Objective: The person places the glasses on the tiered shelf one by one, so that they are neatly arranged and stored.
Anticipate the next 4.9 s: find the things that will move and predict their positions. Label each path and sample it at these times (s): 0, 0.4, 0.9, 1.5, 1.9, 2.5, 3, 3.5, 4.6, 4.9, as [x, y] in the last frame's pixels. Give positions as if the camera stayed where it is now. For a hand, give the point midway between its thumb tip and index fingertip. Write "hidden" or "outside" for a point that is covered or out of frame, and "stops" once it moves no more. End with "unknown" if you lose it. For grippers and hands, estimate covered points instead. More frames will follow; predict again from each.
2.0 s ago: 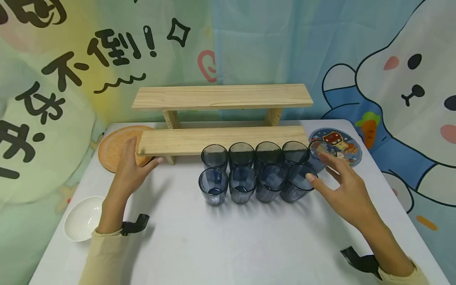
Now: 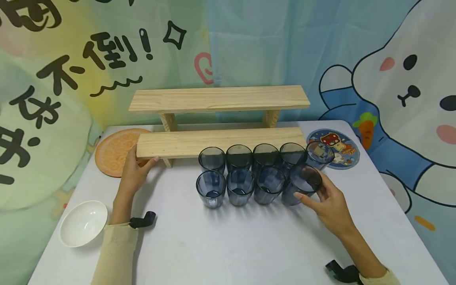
dark blue drinking glass: [301, 185] [314, 171] [322, 120] [305, 80] [300, 75] stops
right hand: [305, 179] [319, 166] [325, 114] [307, 74] [304, 72] [301, 73] [307, 65] [323, 80] [280, 178] [274, 180]

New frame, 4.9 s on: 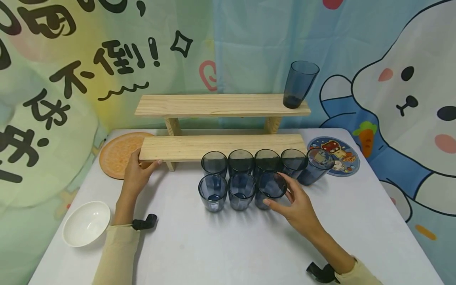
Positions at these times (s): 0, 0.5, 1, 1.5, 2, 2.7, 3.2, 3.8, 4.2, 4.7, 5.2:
dark blue drinking glass: [270, 191] [270, 191] [270, 192] [271, 193] [277, 189] [284, 144] [271, 108] [263, 90] [263, 86] stops
right hand: [275, 184] [273, 186] [273, 186] [274, 187] [280, 182] [286, 139] [273, 103] [265, 87] [265, 82] [265, 79] [268, 77]

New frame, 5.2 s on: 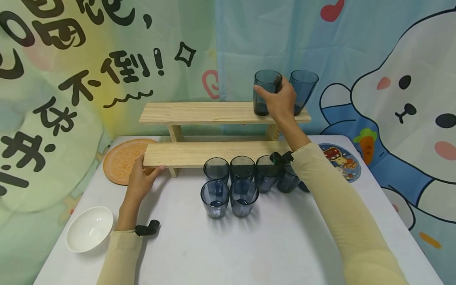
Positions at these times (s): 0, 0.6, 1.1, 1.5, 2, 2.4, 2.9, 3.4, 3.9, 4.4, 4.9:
dark blue drinking glass: [244, 197] [244, 197] [244, 197] [244, 197] [244, 197] [244, 197] [244, 197] [244, 198] [245, 198] [246, 195] [248, 166]
right hand: [269, 85] [273, 83] [276, 97] [272, 129] [258, 176] [249, 189] [247, 190] [247, 191] [250, 190] [250, 186] [251, 155]

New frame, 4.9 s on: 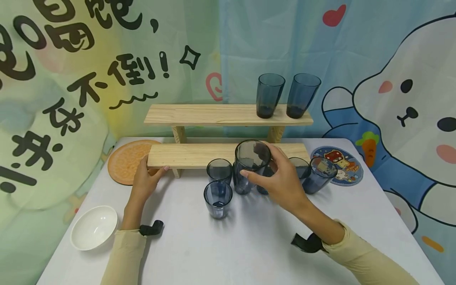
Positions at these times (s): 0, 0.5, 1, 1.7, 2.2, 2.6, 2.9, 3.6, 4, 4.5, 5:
dark blue drinking glass: [251, 166] [243, 128] [235, 106] [232, 97] stops
right hand: [254, 156] [249, 118] [238, 99] [238, 85] [240, 84] [241, 84] [241, 83] [244, 92] [243, 121] [234, 179] [226, 194]

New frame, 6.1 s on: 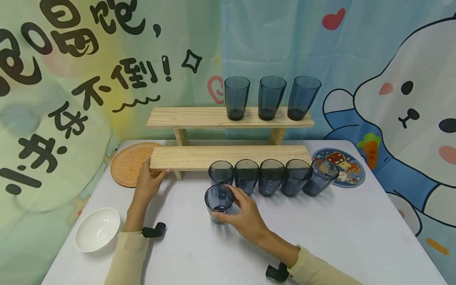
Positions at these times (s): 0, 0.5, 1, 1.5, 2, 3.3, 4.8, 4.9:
dark blue drinking glass: [219, 203] [216, 202] [213, 173] [204, 125] [201, 103] [203, 99] stops
right hand: [224, 197] [222, 193] [217, 162] [208, 113] [203, 96] [207, 86] [315, 135] [324, 141]

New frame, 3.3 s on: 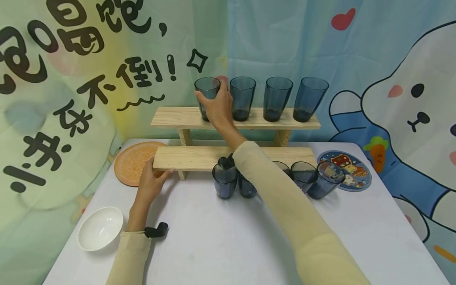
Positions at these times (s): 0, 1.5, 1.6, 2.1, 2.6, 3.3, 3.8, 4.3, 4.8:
dark blue drinking glass: [326, 180] [326, 180] [326, 180] [327, 180] [327, 181] [334, 176] [337, 145] [274, 134] [215, 127]
right hand: [212, 86] [322, 137] [331, 143] [334, 168] [330, 173] [337, 168] [338, 138] [275, 125] [217, 119]

